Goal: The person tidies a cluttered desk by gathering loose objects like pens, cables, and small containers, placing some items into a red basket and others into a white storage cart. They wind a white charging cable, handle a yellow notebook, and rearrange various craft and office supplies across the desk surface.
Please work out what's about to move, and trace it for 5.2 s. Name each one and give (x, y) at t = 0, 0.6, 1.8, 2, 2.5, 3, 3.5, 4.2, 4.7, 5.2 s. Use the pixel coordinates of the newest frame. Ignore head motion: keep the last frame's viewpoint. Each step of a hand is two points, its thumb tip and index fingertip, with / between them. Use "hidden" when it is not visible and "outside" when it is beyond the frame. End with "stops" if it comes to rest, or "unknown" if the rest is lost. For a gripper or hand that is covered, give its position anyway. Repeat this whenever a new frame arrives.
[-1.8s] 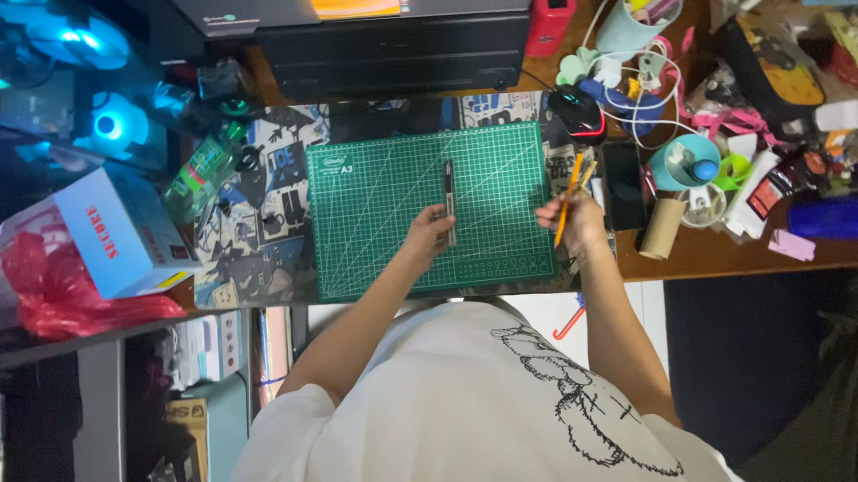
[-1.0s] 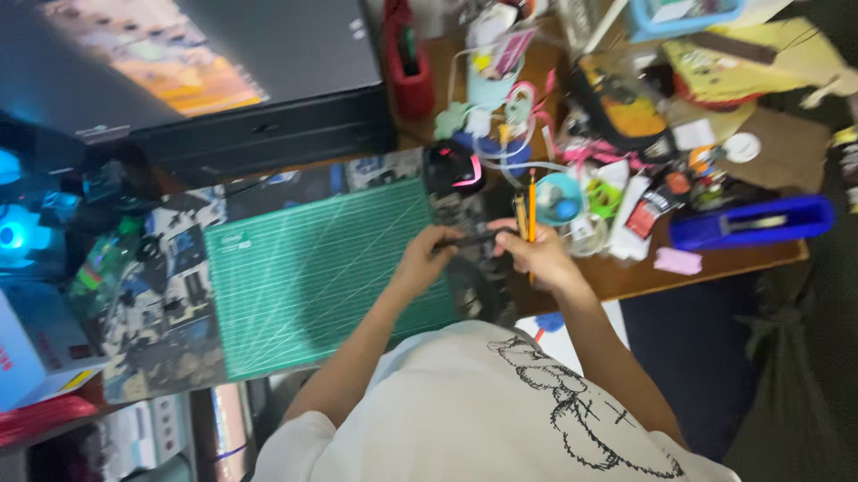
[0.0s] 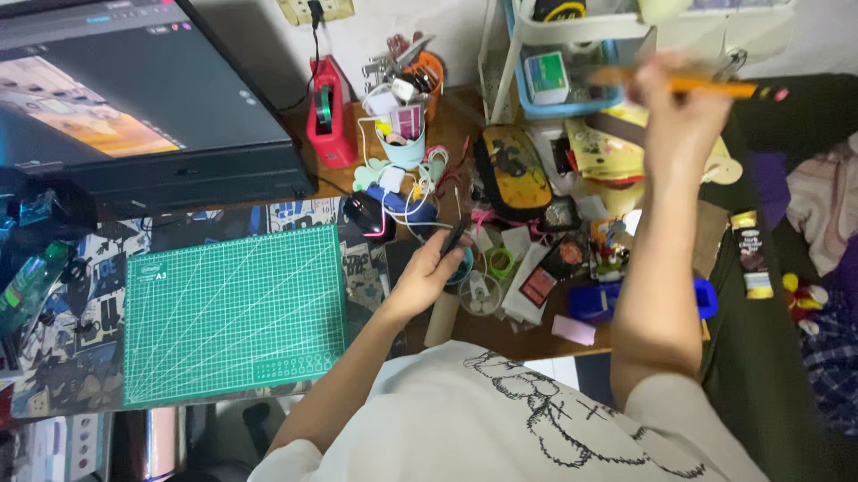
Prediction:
black and grey pen: (456, 236) (468, 219) (584, 101) (605, 94) hidden hidden hidden hidden hidden hidden
orange pencil and pens bunch: (690, 86) outside outside outside hidden hidden hidden hidden hidden hidden
clear plastic ruler: hidden (480, 102) (480, 102) (480, 102) (483, 123) (486, 138) (487, 148) (482, 158) (495, 175) (504, 175)
left hand: (460, 251)/(466, 242) (473, 235)/(475, 230) (577, 122)/(587, 91) (591, 115)/(600, 86) (520, 139)/(515, 79) (451, 195)/(445, 177) (507, 184)/(504, 188) (498, 202)/(499, 193) (511, 215)/(500, 204) (513, 203)/(519, 206)
right hand: (647, 72)/(645, 69) outside outside (637, 94)/(647, 54) outside (697, 34)/(700, 22) (514, 183)/(522, 172) (545, 199)/(550, 180) (507, 253)/(504, 234) (536, 249)/(517, 249)

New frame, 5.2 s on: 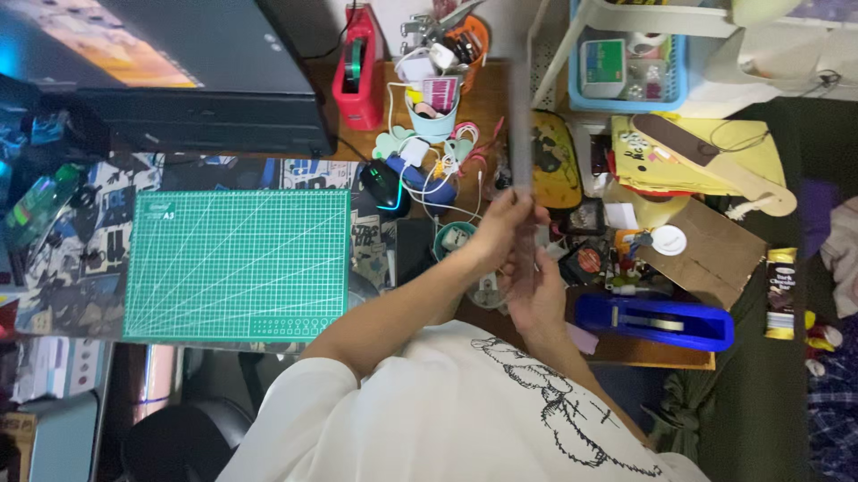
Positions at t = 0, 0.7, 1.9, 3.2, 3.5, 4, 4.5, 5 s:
clear plastic ruler: (521, 167) (671, 108) (655, 98) stops
yellow and black pencil case: (552, 161) (552, 161) (417, 195) (289, 268) stops
small yellow paper pad: hidden hidden hidden (493, 261) (499, 260) (480, 245) (478, 214) (488, 177)
yellow notebook with lettering: (697, 158) (697, 158) (697, 158) (697, 158) (683, 150) (683, 167) (589, 239) (570, 218)
wooden foot file: (713, 163) (713, 163) (713, 163) (713, 163) (705, 154) (701, 177) (608, 251) (580, 242)
left hand: (527, 199)/(533, 202) (525, 213)/(525, 194) (382, 232)/(382, 215) (488, 247)/(490, 235) (490, 245)/(494, 235) (471, 229)/(460, 200) (477, 199)/(483, 186) (511, 232)/(488, 166)
right hand: (542, 251)/(523, 248) (673, 142)/(660, 128) (525, 212)/(528, 199) (703, 175)/(711, 179) (748, 157)/(732, 153) (738, 188)/(731, 186) (652, 259)/(647, 232) (593, 238)/(610, 210)

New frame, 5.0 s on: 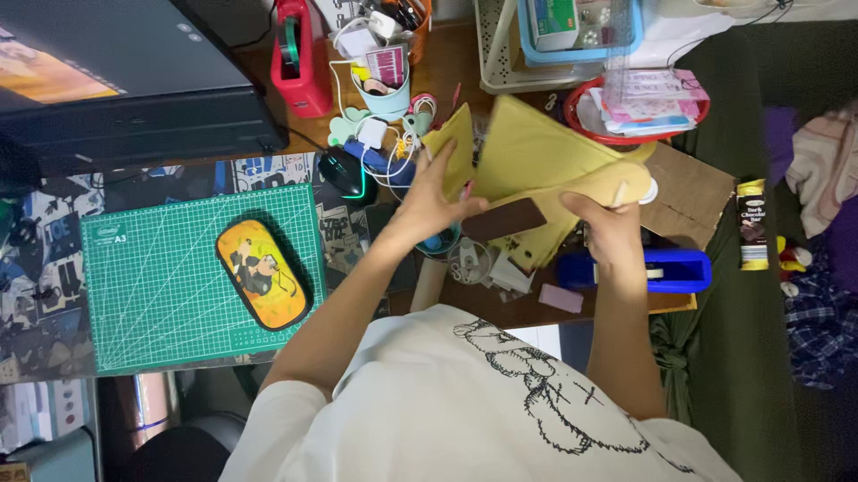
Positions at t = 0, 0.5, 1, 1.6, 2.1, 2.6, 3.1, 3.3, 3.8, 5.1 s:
yellow notebook with lettering: (543, 181) (486, 205) (365, 193) (279, 285) (312, 264) (335, 256) stops
wooden foot file: (556, 204) (505, 200) (367, 181) (288, 272) (321, 256) (311, 261) stops
red oval basket: (630, 112) (630, 112) (632, 108) (563, 196) (380, 276) (234, 310) (168, 320) stops
pink and white sticker packets: (650, 99) (650, 99) (648, 97) (579, 174) (353, 246) (192, 311) (112, 329) (104, 331) (71, 334) (27, 379)
left hand: (485, 204)/(452, 139) (470, 219)/(472, 197) (347, 215)/(352, 195) (269, 293)/(258, 274) (293, 266)/(244, 254) (224, 313)/(216, 296) (165, 329)/(134, 312) (166, 325)/(140, 321) (186, 318)/(141, 313) (167, 330)/(113, 319)
right hand: (567, 199)/(580, 169) (538, 163)/(536, 150) (645, 118)/(634, 119) (591, 228)/(590, 199) (430, 266)/(415, 235) (279, 309)/(270, 281) (220, 323)/(209, 289) (207, 312)/(210, 295) (184, 323)/(172, 288) (168, 329)/(157, 300)

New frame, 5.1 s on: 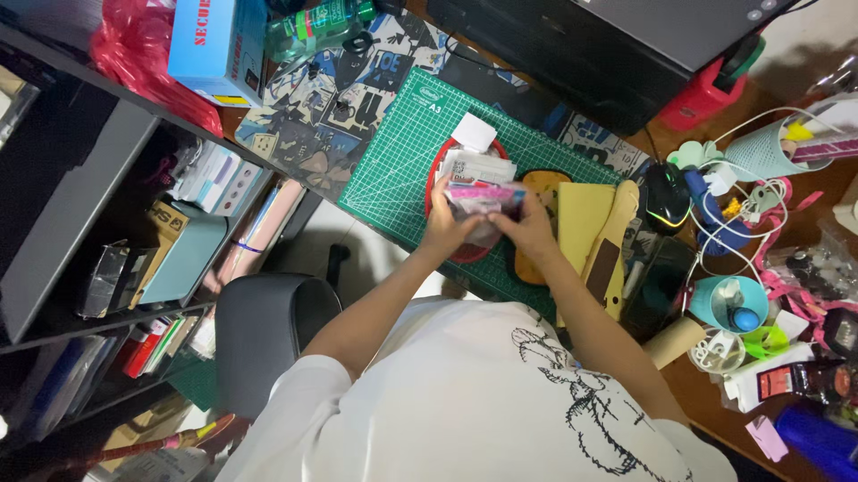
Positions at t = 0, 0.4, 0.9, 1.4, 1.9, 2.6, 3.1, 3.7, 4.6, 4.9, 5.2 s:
pink and white sticker packets: (483, 202) (517, 173) (538, 176) (478, 193) (483, 183) (487, 188) stops
clear bag of dark clips: (824, 272) (824, 272) (824, 272) (824, 272) (824, 272) (824, 272) (821, 259) (807, 325) (776, 308) (765, 352) (759, 374)
left hand: (484, 218)/(453, 176) (463, 155)/(457, 139) (448, 127)/(451, 124) (438, 181)/(444, 159) (490, 220)/(490, 185) (545, 242)/(539, 211) (719, 317)/(750, 299) (813, 306)/(820, 312) (747, 317)/(734, 268) (778, 319)/(768, 310) (774, 342)/(758, 353)
right hand: (492, 219)/(502, 190) (513, 199)/(518, 180) (537, 192)/(541, 172) (484, 205)/(488, 182) (501, 216)/(500, 205) (816, 267)/(837, 247) (819, 290)/outside outside outside/(848, 329) (841, 353)/(811, 349) (831, 374)/(814, 367)

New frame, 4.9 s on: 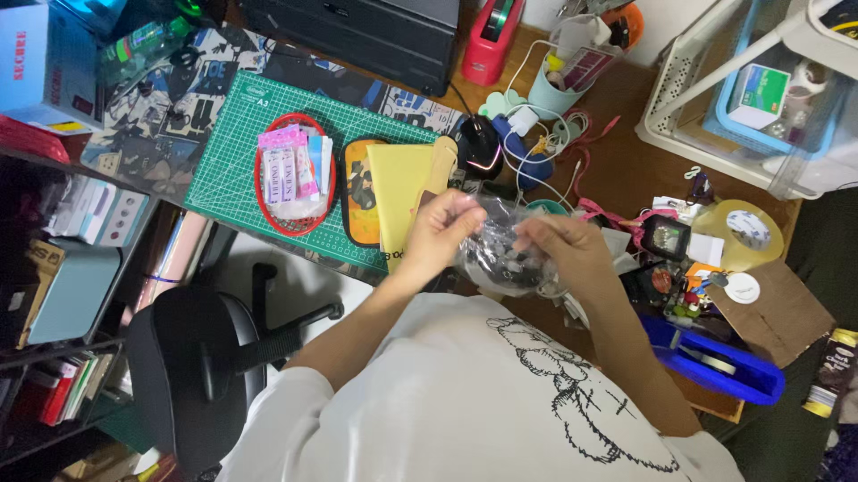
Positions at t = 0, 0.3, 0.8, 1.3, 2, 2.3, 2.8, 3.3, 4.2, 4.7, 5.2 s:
clear bag of dark clips: (504, 248) (498, 266) (496, 289) (505, 289) (528, 289) (545, 272) (670, 150) (706, 39) (724, 13) (717, 46) (717, 46)
small purple clips with black loops: (698, 182) (698, 182) (698, 182) (698, 182) (698, 182) (698, 182) (698, 182) (698, 182) (698, 182) (688, 167) (592, 200)
left hand: (482, 211)/(480, 207) (472, 231)/(464, 244) (463, 265)/(478, 267) (483, 257)/(478, 274) (482, 279)/(521, 256) (522, 284)/(542, 252) (629, 152)/(603, 115) (704, 58)/(667, 34) (707, 32)/(671, 28) (597, 183)/(602, 168) (611, 166)/(619, 175)
right hand: (534, 229)/(521, 233) (536, 250)/(529, 249) (531, 274)/(521, 270) (526, 273)/(515, 265) (538, 290)/(527, 284) (552, 272)/(542, 264) (631, 187)/(670, 168) (659, 129)/(697, 108) (674, 176)/(682, 165) (696, 162)/(693, 154) (663, 186)/(663, 174)

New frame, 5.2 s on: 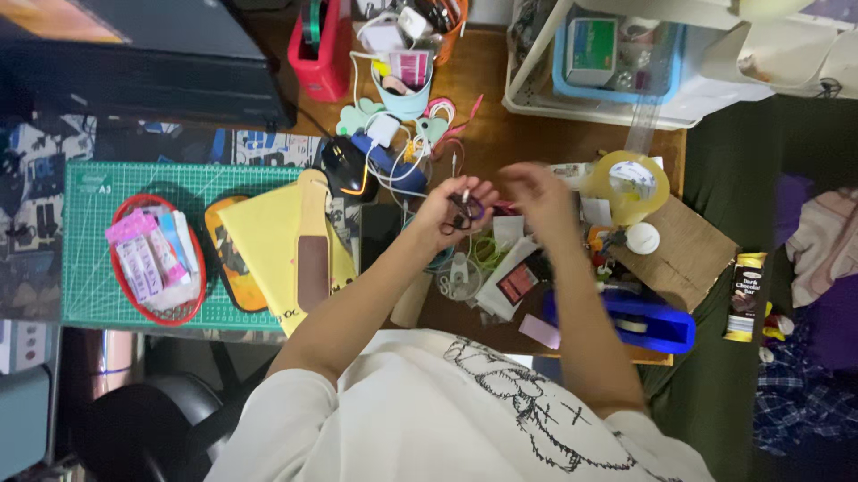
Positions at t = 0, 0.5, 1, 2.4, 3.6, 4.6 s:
yellow notebook with lettering: (282, 254) (282, 254) (282, 254) (282, 254) (282, 254) (235, 255)
wooden foot file: (312, 241) (312, 241) (312, 241) (282, 248) (20, 272) outside
small purple clips with black loops: (464, 210) (339, 275) (324, 294) (125, 338) hidden hidden
left hand: (463, 178)/(473, 184) (321, 239)/(331, 248) (284, 268)/(311, 259) (211, 308)/(195, 299) outside (63, 266)/(37, 249)
right hand: (509, 189)/(506, 177) (541, 172)/(547, 162) (314, 281)/(307, 275) (249, 284)/(273, 229) (248, 274)/(257, 252) (173, 258)/(168, 240)

